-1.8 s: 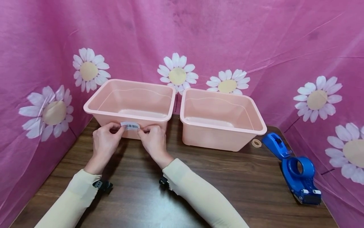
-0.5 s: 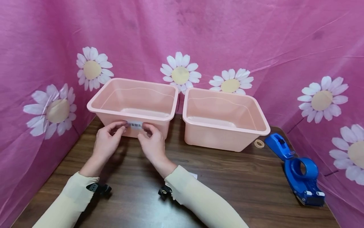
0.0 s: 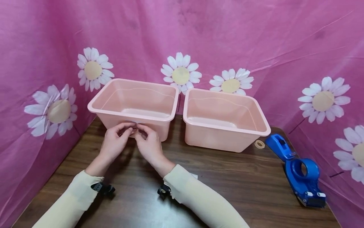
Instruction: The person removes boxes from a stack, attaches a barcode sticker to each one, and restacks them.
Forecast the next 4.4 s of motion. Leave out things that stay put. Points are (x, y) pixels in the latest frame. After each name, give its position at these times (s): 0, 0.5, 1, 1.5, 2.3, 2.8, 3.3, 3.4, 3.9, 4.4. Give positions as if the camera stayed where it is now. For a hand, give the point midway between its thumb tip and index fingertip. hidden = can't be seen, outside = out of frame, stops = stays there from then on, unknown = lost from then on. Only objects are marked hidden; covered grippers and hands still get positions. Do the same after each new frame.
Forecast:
left hand: (136, 127) (126, 127) (133, 127) (128, 128) (126, 126) (135, 134) (158, 150) (161, 153) (171, 171) (175, 181)
right hand: (137, 129) (144, 131) (137, 131) (142, 132) (143, 131) (144, 139) (162, 150) (167, 153) (193, 164) (202, 180)

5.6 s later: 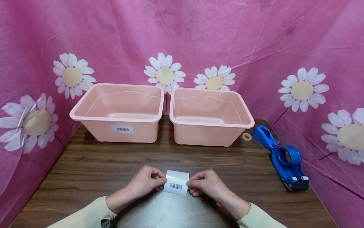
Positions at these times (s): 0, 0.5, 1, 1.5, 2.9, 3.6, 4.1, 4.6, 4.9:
white barcode sticker: (176, 186) (176, 185) (179, 174) (182, 146) (185, 123) (183, 126) (181, 128) (182, 127) (179, 129)
curled white sticker backing paper: (176, 181) (177, 181) (181, 171) (185, 142) (188, 115) (184, 118) (182, 120) stops
left hand: (170, 185) (170, 185) (172, 172) (174, 143) (173, 121) (170, 118) (169, 119) (171, 119) (174, 122)
right hand: (189, 187) (189, 186) (193, 174) (199, 144) (202, 119) (201, 122) (199, 123) (198, 122) (188, 129)

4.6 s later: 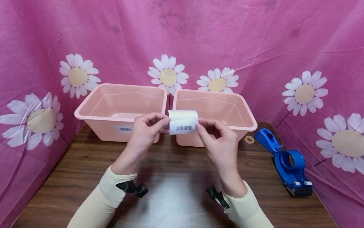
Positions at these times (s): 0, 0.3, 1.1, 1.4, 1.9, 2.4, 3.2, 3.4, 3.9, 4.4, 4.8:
white barcode sticker: (184, 128) (181, 130) (180, 135) (180, 135) (181, 136) (183, 135) (188, 130) (189, 129) (193, 124) (196, 123) (199, 123)
curled white sticker backing paper: (183, 120) (184, 120) (180, 120) (180, 120) (179, 120) (178, 120) (176, 118) (175, 117) stops
left hand: (173, 120) (176, 122) (181, 128) (182, 130) (183, 131) (181, 129) (175, 125) (172, 124) (168, 120) (164, 119) (164, 119)
right hand: (201, 123) (190, 129) (184, 133) (184, 133) (185, 133) (187, 132) (196, 127) (199, 126) (206, 123) (212, 121) (217, 119)

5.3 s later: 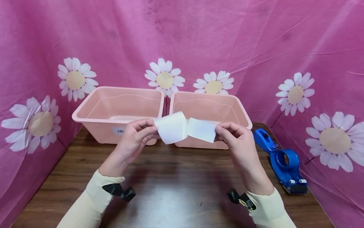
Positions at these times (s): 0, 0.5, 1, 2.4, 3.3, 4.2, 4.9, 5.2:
white barcode sticker: (201, 130) (210, 135) (214, 133) (198, 135) (192, 137) stops
curled white sticker backing paper: (172, 128) (179, 150) (187, 172) (188, 180) stops
left hand: (161, 128) (171, 154) (181, 176) (188, 151) (197, 142) (197, 141) (191, 139) (188, 137)
right hand: (220, 128) (228, 132) (231, 130) (215, 133) (198, 139) (197, 140) (202, 137) (211, 133)

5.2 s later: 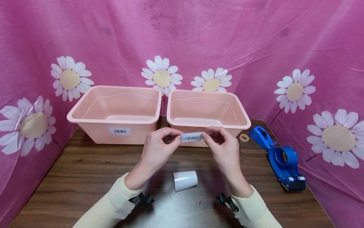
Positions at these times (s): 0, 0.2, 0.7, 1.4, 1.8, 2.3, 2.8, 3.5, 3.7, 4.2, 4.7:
white barcode sticker: (192, 137) (191, 137) (196, 138) (204, 141) (206, 140) (206, 134) stops
left hand: (185, 137) (185, 136) (189, 136) (198, 141) (200, 138) (202, 134) (201, 134) (201, 135) stops
right hand: (208, 133) (207, 134) (211, 135) (218, 139) (221, 137) (220, 134) stops

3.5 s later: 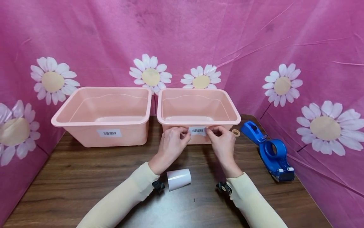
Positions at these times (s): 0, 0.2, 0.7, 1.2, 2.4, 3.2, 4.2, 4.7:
left hand: (193, 133) (193, 133) (193, 133) (192, 135) (200, 137) stops

